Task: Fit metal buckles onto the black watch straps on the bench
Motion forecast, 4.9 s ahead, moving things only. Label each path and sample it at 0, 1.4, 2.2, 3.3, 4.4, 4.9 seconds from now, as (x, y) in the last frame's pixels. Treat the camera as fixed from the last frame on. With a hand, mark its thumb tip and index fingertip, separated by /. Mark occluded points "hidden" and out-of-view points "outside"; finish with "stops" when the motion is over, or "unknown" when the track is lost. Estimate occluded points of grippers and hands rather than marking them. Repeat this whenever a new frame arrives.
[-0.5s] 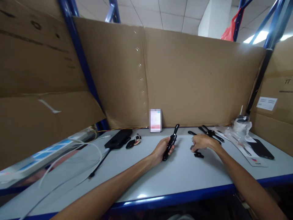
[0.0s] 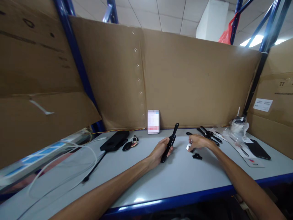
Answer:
black watch with strap: (171, 141) (173, 142) (176, 142) (178, 148) (178, 144) (181, 146)
small square metal piece: (189, 147) (178, 146) (176, 140) (179, 146) hidden hidden
small black watch cover: (197, 156) (197, 156) (197, 156) (191, 140) (179, 143) (181, 145)
left hand: (171, 138)/(173, 141) (175, 139)/(175, 144) (177, 141)/(176, 146) (179, 150)/(175, 152) (179, 145)/(176, 148) (182, 147)/(178, 151)
right hand: (189, 152)/(191, 146) (178, 146)/(181, 145) (178, 144)/(182, 147) (190, 143)/(189, 143) (194, 129)/(193, 131) (190, 141)/(189, 141)

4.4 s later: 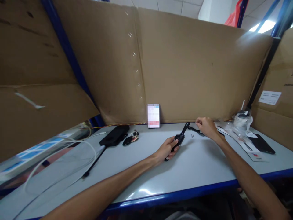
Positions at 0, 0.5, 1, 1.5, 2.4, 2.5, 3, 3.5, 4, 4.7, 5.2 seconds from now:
black watch with strap: (180, 139) (183, 141) (181, 140) (181, 141) (177, 147) (178, 146) (179, 145) stops
left hand: (181, 140)/(178, 143) (184, 142)/(180, 146) (182, 140)/(179, 144) (183, 141)/(179, 144) (182, 144)/(179, 145) (182, 144)/(180, 146) (180, 145)/(180, 144) stops
right hand: (197, 124)/(195, 125) (192, 136)/(191, 136) (195, 134)/(195, 135) (184, 129)/(185, 131) (181, 139)/(179, 141) (180, 139)/(179, 141) (180, 137)/(182, 140) (178, 138)/(181, 143) (177, 139)/(182, 144) (177, 139)/(183, 145) (179, 137)/(183, 142)

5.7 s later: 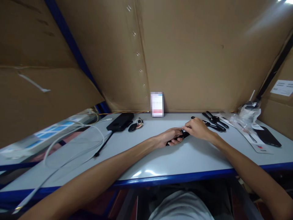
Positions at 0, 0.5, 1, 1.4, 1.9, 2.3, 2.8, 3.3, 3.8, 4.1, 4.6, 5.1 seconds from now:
left hand: (183, 136)/(187, 133) (185, 135)/(189, 130) (183, 135)/(177, 138) (183, 133)/(174, 138) (182, 134)/(173, 137) (182, 133)/(174, 137) (180, 132)/(172, 135) (180, 131)/(171, 134) (180, 133)/(172, 136) (180, 132)/(173, 136) (182, 128)/(173, 135) (183, 128)/(175, 136)
right hand: (183, 127)/(188, 132) (190, 120)/(193, 125) (186, 133)/(192, 138) (186, 132)/(190, 137) (186, 132)/(192, 137) (185, 129)/(192, 136) (184, 129)/(192, 137) (185, 128)/(192, 135) (185, 131)/(193, 138) (184, 127)/(189, 138) (183, 132)/(192, 134) (181, 132)/(190, 135)

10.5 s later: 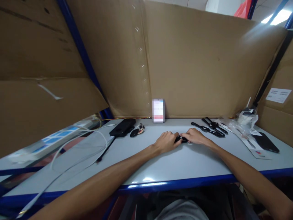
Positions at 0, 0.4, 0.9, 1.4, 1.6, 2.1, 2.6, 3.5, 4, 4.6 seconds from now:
black watch with strap: (182, 139) (182, 139) (183, 139) (182, 138) (181, 138) (181, 138) (183, 132) (189, 128) stops
black watch with strap: (214, 125) (214, 125) (214, 125) (214, 125) (214, 125) (214, 125) (214, 125) (216, 124) (196, 120) (182, 136)
left hand: (180, 140)/(176, 139) (181, 140)/(176, 138) (181, 139)/(176, 139) (181, 136)/(175, 142) (179, 134)/(175, 141) (179, 135)/(175, 141) (177, 132)/(177, 133) (177, 135)/(179, 138) (172, 123)/(174, 124) (175, 136)/(177, 138)
right hand: (181, 135)/(188, 143) (182, 134)/(188, 142) (182, 134)/(188, 142) (181, 135)/(189, 143) (181, 135)/(189, 142) (181, 136)/(188, 142) (185, 130)/(189, 134) (218, 128)/(218, 128) (202, 121)/(204, 125) (191, 130)/(195, 132)

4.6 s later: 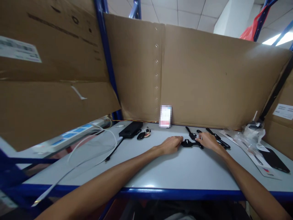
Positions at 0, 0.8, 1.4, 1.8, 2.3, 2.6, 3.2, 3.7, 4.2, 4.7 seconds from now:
black watch with strap: (192, 135) (205, 135) (207, 136) stops
left hand: (180, 143)/(182, 145) (185, 149)/(183, 146) (186, 148)/(183, 146) (187, 149)/(184, 146) stops
right hand: (195, 138)/(199, 141) (204, 135)/(206, 138) (187, 142)/(189, 143) (188, 144)/(189, 143) (190, 145)/(190, 145) (190, 146)/(188, 145) (193, 144)/(188, 148) (193, 143)/(186, 145) stops

